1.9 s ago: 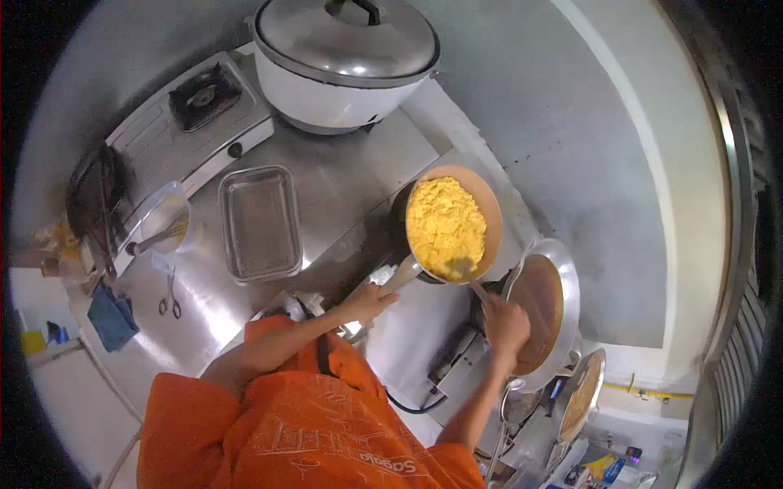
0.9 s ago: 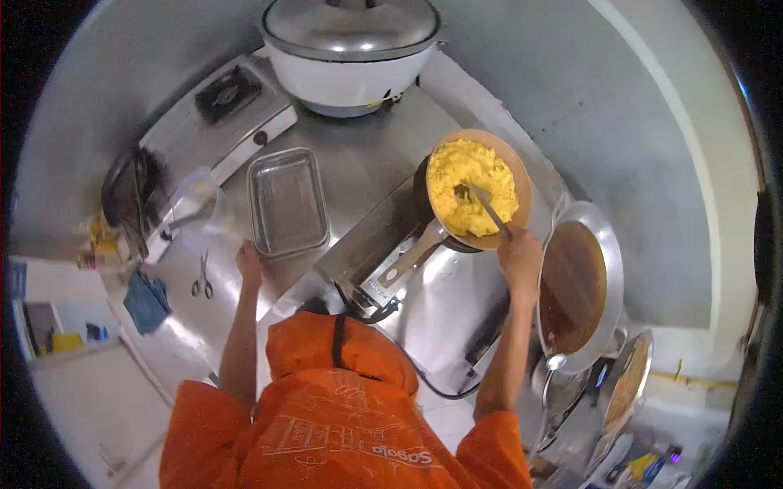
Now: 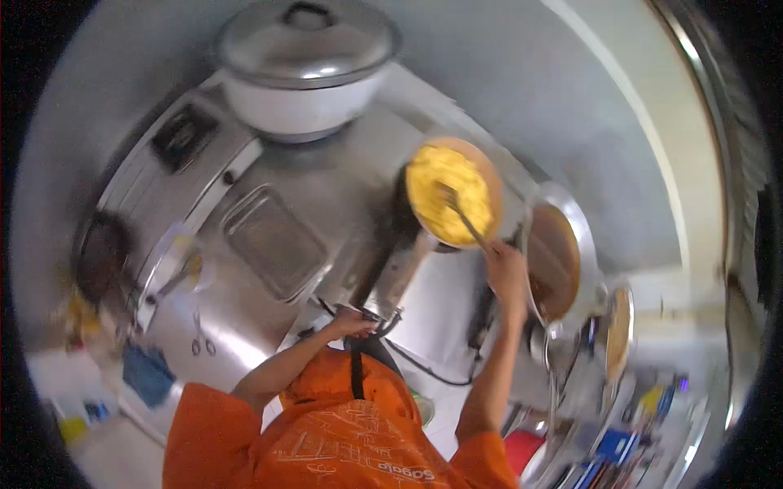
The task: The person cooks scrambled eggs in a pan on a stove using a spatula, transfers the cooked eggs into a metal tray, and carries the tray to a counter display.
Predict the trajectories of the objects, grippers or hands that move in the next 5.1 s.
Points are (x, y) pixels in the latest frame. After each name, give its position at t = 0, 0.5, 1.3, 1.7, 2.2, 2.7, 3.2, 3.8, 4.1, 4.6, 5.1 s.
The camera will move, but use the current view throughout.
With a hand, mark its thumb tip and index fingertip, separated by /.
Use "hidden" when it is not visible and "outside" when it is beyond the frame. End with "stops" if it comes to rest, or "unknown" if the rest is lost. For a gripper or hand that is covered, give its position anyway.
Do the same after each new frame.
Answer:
tan frying pan: (454, 192) (451, 191) (450, 199) (448, 199) (450, 201) (346, 201) (244, 263) (238, 262) (225, 262) (235, 259) (225, 277)
slotted spatula: (460, 213) (478, 248) (503, 257) (501, 251) (517, 246) (444, 214) (318, 250) (320, 240) (323, 239) (302, 273) (304, 247)
scrambled eggs: (448, 193) (438, 205) (455, 203) (455, 205) (458, 211) (354, 217) (258, 260) (282, 252) (280, 253) (289, 247) (286, 252)
left hand: (378, 326)/(372, 330) (407, 265)/(403, 280) (445, 292)/(434, 290) (449, 293)/(438, 290) (450, 303)/(440, 301) (408, 344)/(393, 344) (336, 350)/(327, 356) (324, 343)/(324, 354) (314, 350)/(313, 355) (317, 353)/(314, 358) (314, 377)/(310, 382)
right hand: (491, 252)/(495, 250) (488, 288)/(489, 283) (508, 292)/(509, 285) (500, 298)/(499, 292) (526, 312)/(521, 301) (471, 268)/(466, 255) (365, 280)/(356, 272) (364, 269)/(360, 262) (367, 272)/(361, 261) (349, 293)/(340, 275) (341, 275)/(336, 265)

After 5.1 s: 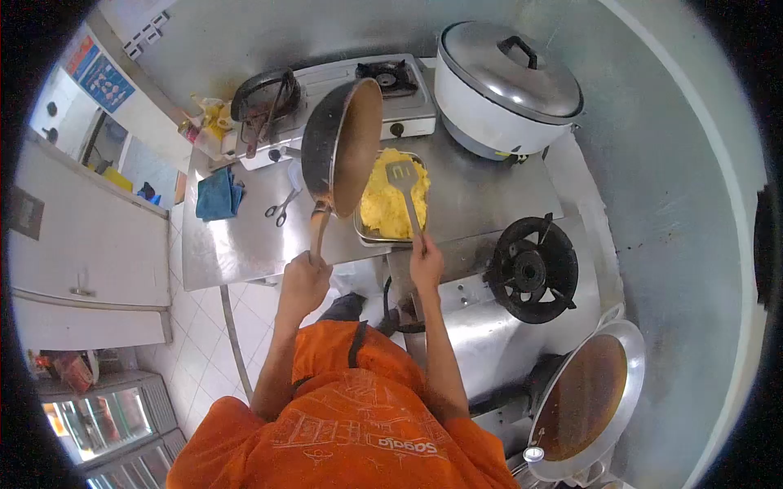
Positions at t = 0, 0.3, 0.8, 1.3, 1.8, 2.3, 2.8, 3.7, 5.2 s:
tan frying pan: (343, 147) (307, 136) (255, 125) (237, 127) (234, 132) (233, 144) (258, 152) (309, 151) (346, 137)
slotted spatula: (409, 198) (401, 214) (444, 205) (419, 204) (383, 181) (403, 185) (413, 207) (378, 178) (417, 189)
scrambled eggs: (394, 196) (393, 194) (393, 195) (379, 191) (340, 181) (348, 179) stops
left hand: (326, 266)/(319, 269) (296, 277)/(290, 283) (247, 262)/(240, 269) (227, 250)/(219, 255) (219, 256)/(212, 260) (236, 272)/(230, 276) (260, 280)/(253, 288) (302, 259)/(298, 265) (305, 245)/(301, 245)
right hand: (416, 239)/(420, 234) (417, 252)/(423, 249) (448, 235)/(442, 240) (418, 243)/(420, 244) (386, 215)/(393, 208) (402, 242)/(405, 242) (409, 253)/(414, 265) (407, 223)/(421, 234) (453, 203)/(459, 197)

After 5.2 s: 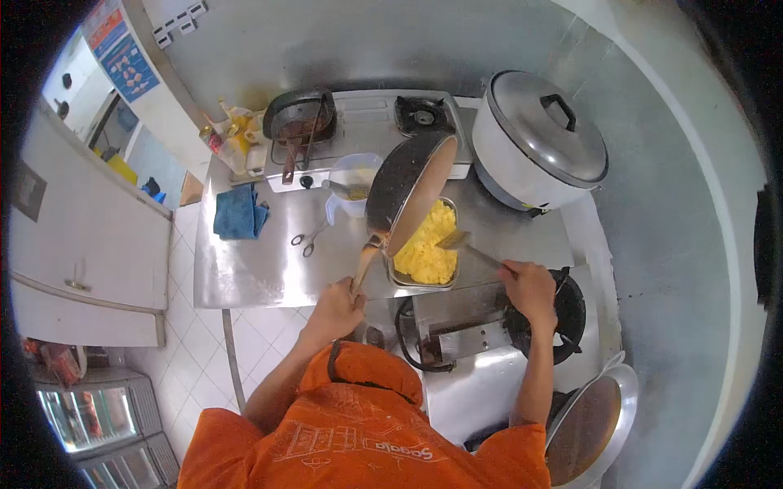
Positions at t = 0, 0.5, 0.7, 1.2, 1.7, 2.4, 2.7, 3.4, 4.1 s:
tan frying pan: (411, 192) (431, 201) (441, 213) (431, 230) (430, 225) (416, 218) (415, 208) (423, 209) (427, 197)
slotted spatula: (472, 251) (456, 268) (441, 247) (446, 247) (453, 261) (452, 251) (435, 242) (468, 238) (457, 236)
left hand: (361, 296)/(355, 295) (366, 291)/(349, 295) (374, 296)/(357, 304) (367, 299)/(345, 302) (362, 306)/(343, 311) (351, 312)/(338, 312) (346, 307)/(334, 307) (347, 301)/(337, 300) (358, 288)/(347, 286)
right hand: (505, 269)/(509, 262) (514, 290)/(511, 280) (497, 278)/(489, 275) (508, 290)/(498, 284) (485, 300)/(488, 292) (483, 289)/(486, 273) (467, 280)/(470, 268) (490, 291)/(496, 280) (460, 297)/(465, 305)

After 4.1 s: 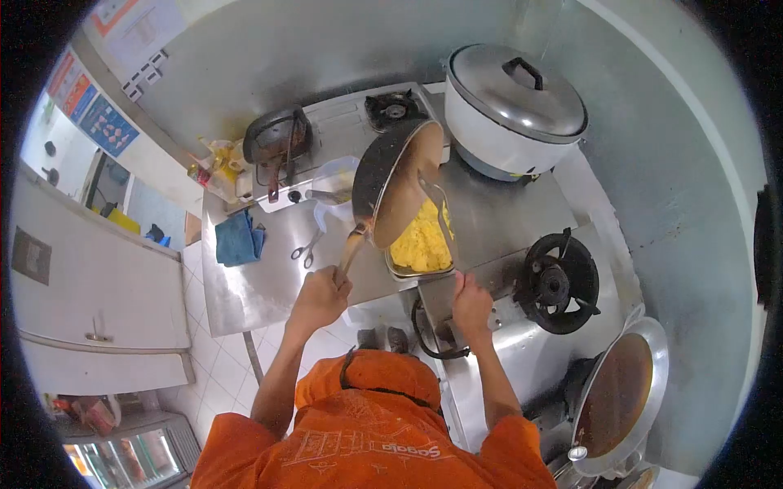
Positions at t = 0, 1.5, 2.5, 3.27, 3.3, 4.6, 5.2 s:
tan frying pan: (398, 183) (371, 184) (372, 197) (382, 186) (384, 185) (578, 278) (569, 273)
slotted spatula: (442, 218) (442, 234) (431, 200) (442, 214) (441, 223) (572, 291) (572, 291)
left hand: (348, 285)/(338, 285) (333, 286)/(326, 296) (328, 299)/(322, 300) (331, 287)/(323, 285) (333, 285)/(326, 284) (527, 321)/(515, 331) (339, 217)/(322, 212)
right hand: (456, 277)/(464, 284) (478, 287)/(482, 271) (450, 250)/(453, 234) (468, 284)/(471, 271) (462, 282)/(466, 270) (572, 412)/(572, 393) (641, 410)/(621, 382)

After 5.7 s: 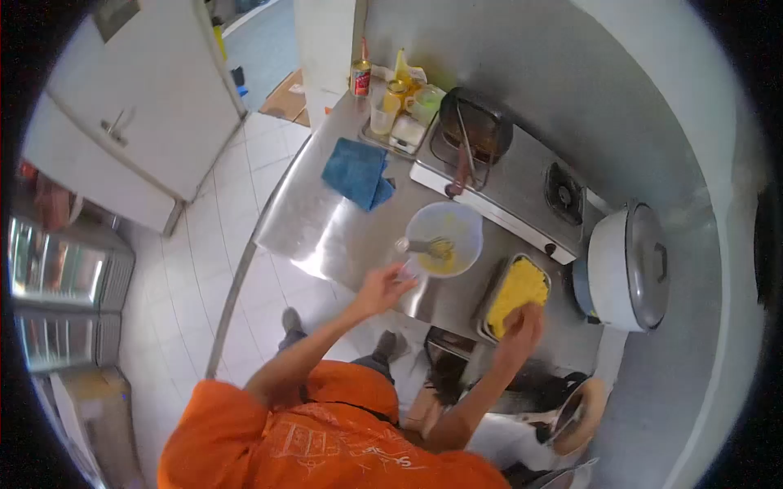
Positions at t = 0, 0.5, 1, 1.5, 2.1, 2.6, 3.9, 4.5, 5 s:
clear plastic measuring jug: (443, 240) (226, 234) (217, 221) (231, 216) (223, 237) (212, 242) (204, 90) (260, 17) outside
metal whisk: (427, 247) (220, 236) (225, 224) (238, 221) (228, 242) (218, 244) (206, 90) (255, 13) outside
metal tongs: (466, 147) (483, 150) (499, 157) (498, 144) (502, 153) (515, 146) (465, 131) hidden hidden
left hand: (413, 283)/(410, 274) (208, 280)/(207, 268) (217, 265)/(217, 260) (227, 261)/(226, 259) (223, 280)/(222, 276) (212, 283)/(211, 278) (189, 105)/(189, 104) (243, 22)/(244, 23) outside
right hand: (533, 305)/(523, 318) (462, 158)/(505, 158) (509, 164)/(528, 158) (510, 161)/(518, 152) (514, 163)/(534, 163) (516, 159)/(529, 178) (451, 139)/(474, 137) (271, 90)/(274, 96) outside/(321, 2)

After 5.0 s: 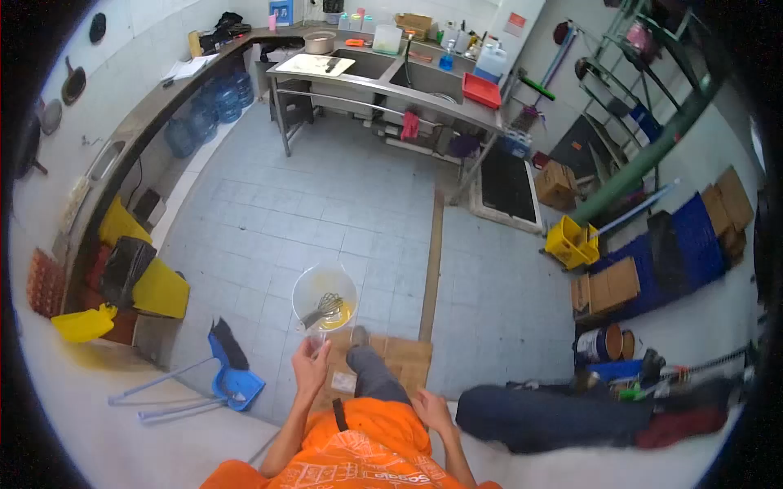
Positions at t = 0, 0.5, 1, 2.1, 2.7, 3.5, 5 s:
clear plastic measuring jug: (324, 298) (370, 118) (428, 60) (409, 100) hidden hidden hidden
metal whisk: (323, 309) (369, 125) (434, 61) (406, 98) hidden hidden hidden
left hand: (327, 341)/(322, 337) (373, 146)/(369, 140) (425, 67)/(418, 57) (393, 146)/(376, 153) (414, 205)/(413, 219) (452, 311)/(454, 303) outside
right hand: (413, 398)/(418, 389) (367, 134)/(371, 140) (427, 68)/(431, 71) (411, 108)/(418, 108) (460, 18)/(458, 24) (369, 315)/(377, 316) unknown

